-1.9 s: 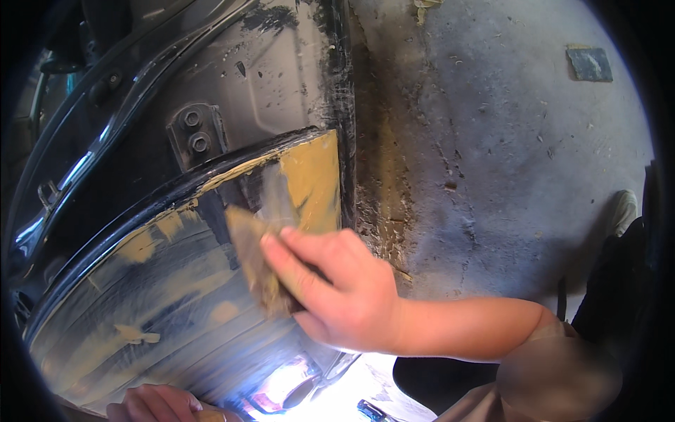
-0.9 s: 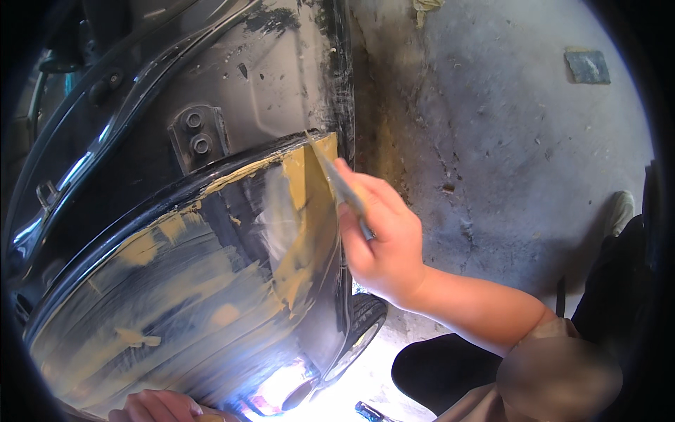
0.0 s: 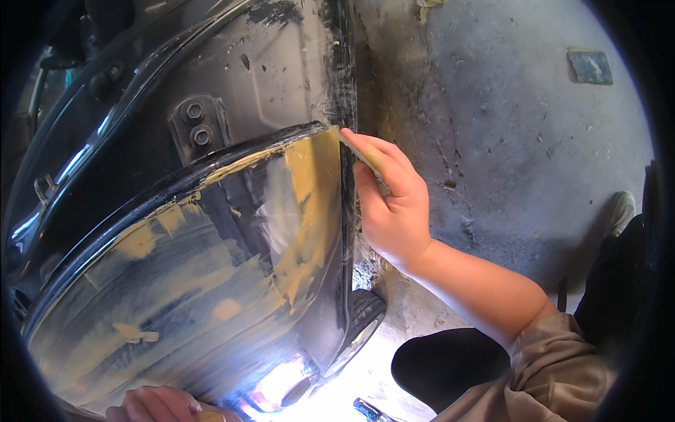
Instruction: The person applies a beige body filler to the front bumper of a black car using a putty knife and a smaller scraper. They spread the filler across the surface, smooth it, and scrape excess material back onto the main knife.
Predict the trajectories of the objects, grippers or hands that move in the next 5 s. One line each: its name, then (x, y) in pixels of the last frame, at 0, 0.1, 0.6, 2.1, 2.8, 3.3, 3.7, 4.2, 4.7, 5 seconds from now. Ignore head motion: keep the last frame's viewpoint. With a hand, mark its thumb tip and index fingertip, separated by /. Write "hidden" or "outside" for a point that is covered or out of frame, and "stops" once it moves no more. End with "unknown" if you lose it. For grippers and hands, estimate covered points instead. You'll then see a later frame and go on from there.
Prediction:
wide putty knife with wooden handle: (210, 417) (209, 413) (211, 415) (199, 417) (205, 417) outside hidden outside (291, 414) outside
small rectangular metal scraper: (364, 161) (343, 161) (321, 280) (375, 187) (358, 183) (328, 222) (274, 260) (330, 329) outside (376, 296)
left hand: outside outside outside outside/(117, 420) outside outside unknown
right hand: (362, 173)/(344, 138) (353, 180)/(336, 148) (340, 288)/(314, 274) (373, 215)/(363, 185) (355, 204)/(341, 172) (330, 248)/(318, 197) (304, 287)/(277, 248) (339, 339)/(319, 325) outside (382, 310)/(366, 297)

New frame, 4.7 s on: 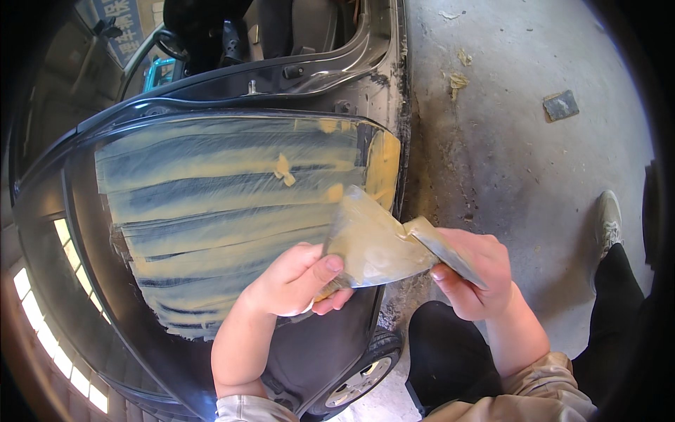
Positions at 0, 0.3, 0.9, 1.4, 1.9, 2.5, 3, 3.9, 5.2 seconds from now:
wide putty knife with wooden handle: (364, 251) (234, 209) (179, 209) (179, 207) (202, 199) (285, 217) (174, 197) (176, 198) (357, 254)
small rectangular metal scraper: (443, 251) (416, 225) (399, 206) (374, 220) (358, 245) (383, 278) (404, 221) (388, 230) (476, 220)
left hand: (335, 258)/(352, 280) (203, 224)/(264, 235) (165, 216)/(207, 220) (164, 212)/(205, 212) (188, 216)/(243, 218) (240, 225)/(290, 243) (164, 209)/(203, 212) (165, 202)/(199, 207) (328, 258)/(334, 285)
right hand: (433, 268)/(417, 242) (419, 238)/(410, 225) (398, 212)/(393, 191) (374, 239)/(372, 205) (371, 261)/(363, 228) (395, 268)/(382, 251) (404, 227)/(401, 215) (391, 244)/(387, 221) (469, 253)/(468, 219)

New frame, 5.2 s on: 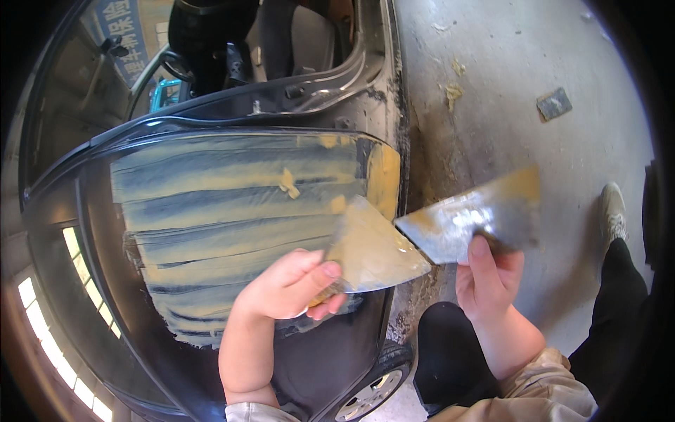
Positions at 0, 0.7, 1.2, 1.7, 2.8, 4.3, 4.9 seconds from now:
wide putty knife with wooden handle: (364, 258) (336, 207) (295, 209) (208, 209) (205, 208) (195, 207) (194, 205)
small rectangular metal scraper: (475, 219) (437, 233) (377, 238) (415, 175) (399, 171) (382, 154) (396, 159)
left hand: (336, 262)/(343, 289) (321, 228)/(346, 243) (276, 227)/(307, 234) (190, 236)/(244, 205) (184, 238)/(240, 204) (178, 237)/(229, 196) (175, 238)/(224, 194)
right hand: (470, 252)/(467, 219) (432, 253)/(426, 216) (405, 250)/(380, 221) (414, 173)/(406, 166) (399, 178)/(394, 165) (389, 174)/(382, 148) (396, 169)/(390, 146)

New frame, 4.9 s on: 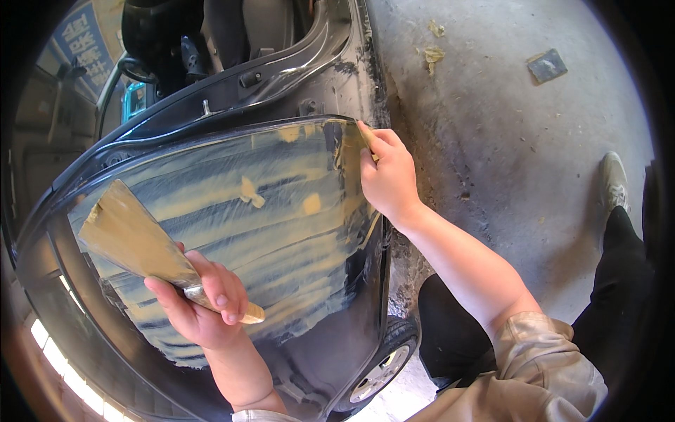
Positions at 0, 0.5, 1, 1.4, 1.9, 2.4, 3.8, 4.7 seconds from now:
wide putty knife with wooden handle: (146, 249) (144, 248) (141, 248) (139, 251) (136, 248) (328, 259) (183, 225) (265, 237)
small rectangular metal scraper: (367, 140) (370, 168) (338, 182) (388, 162) (341, 206) (436, 201) (354, 216) (379, 257)
left hand: (139, 286)/(171, 230) (140, 282)/(171, 228) (137, 284)/(166, 222) (137, 286)/(162, 227) (135, 282)/(158, 223) (290, 282)/(315, 297) (158, 258)/(224, 243) (241, 262)/(287, 266)
right hand: (368, 151)/(358, 125) (376, 174)/(359, 146) (358, 198)/(339, 168) (386, 171)/(380, 150) (361, 218)/(340, 190) (435, 238)/(410, 193) (372, 232)/(355, 203) (404, 256)/(377, 238)

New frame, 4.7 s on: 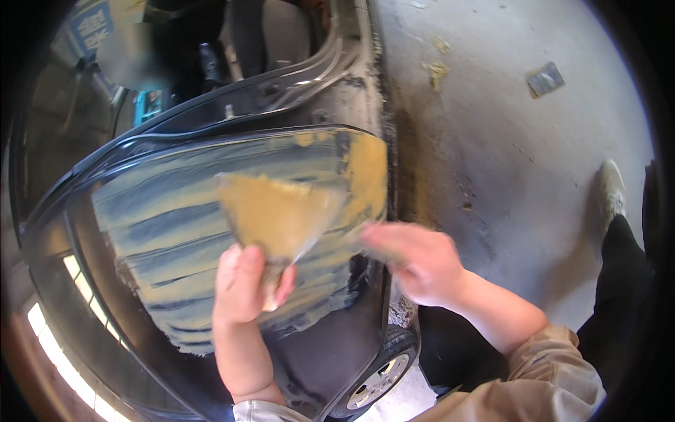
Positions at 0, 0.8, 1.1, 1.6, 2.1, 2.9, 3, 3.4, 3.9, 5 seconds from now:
wide putty knife with wooden handle: (276, 227) (159, 231) (167, 273) (452, 337) (437, 355) (447, 356) (448, 354) (444, 355) stops
small rectangular metal scraper: (378, 251) (401, 170) (410, 131) (325, 114) (374, 129) (375, 131) (376, 132) (359, 120) (358, 115) (367, 113)
left hand: (254, 246)/(294, 256) (153, 263)/(196, 229) (171, 278)/(216, 261) (430, 350)/(460, 338) (418, 367)/(455, 371) (429, 369)/(465, 374) (428, 369)/(465, 370) (425, 370)/(459, 366) stops
right hand: (400, 252)/(375, 233) (407, 189)/(397, 163) (419, 120)/(415, 104) (336, 133)/(312, 129) (388, 147)/(370, 153) (378, 152)/(369, 152) (384, 152)/(375, 155) (362, 139)/(351, 139) (365, 133)/(350, 137) (370, 134)/(361, 137)

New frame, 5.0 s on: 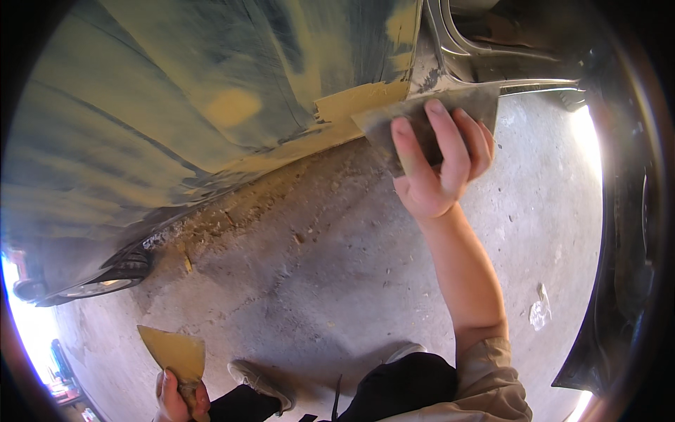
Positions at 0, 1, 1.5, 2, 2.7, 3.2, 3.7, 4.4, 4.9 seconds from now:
wide putty knife with wooden handle: (179, 361) (179, 358) (218, 346) (194, 341) (181, 337) (210, 339) (205, 351) (251, 360) (139, 323)
small rectangular metal scraper: (426, 127) (375, 142) (261, 368) (406, 228) (374, 148) (265, 358) (468, 259) (542, 229) (140, 364)
left hand: (157, 365)/(190, 383) (158, 365)/(200, 390) (197, 361)/(221, 381) (196, 366)/(183, 345) (162, 350)/(196, 360) (196, 357)/(214, 348) (180, 365)/(205, 370) (224, 372)/(257, 387) (173, 361)/(172, 359)
right hand: (387, 132)/(384, 123) (365, 162)/(338, 139) (273, 361)/(225, 355) (382, 234)/(372, 195) (371, 168)/(342, 142) (283, 355)/(237, 363) (458, 274)/(440, 228) (559, 237)/(563, 206) (168, 373)/(116, 363)

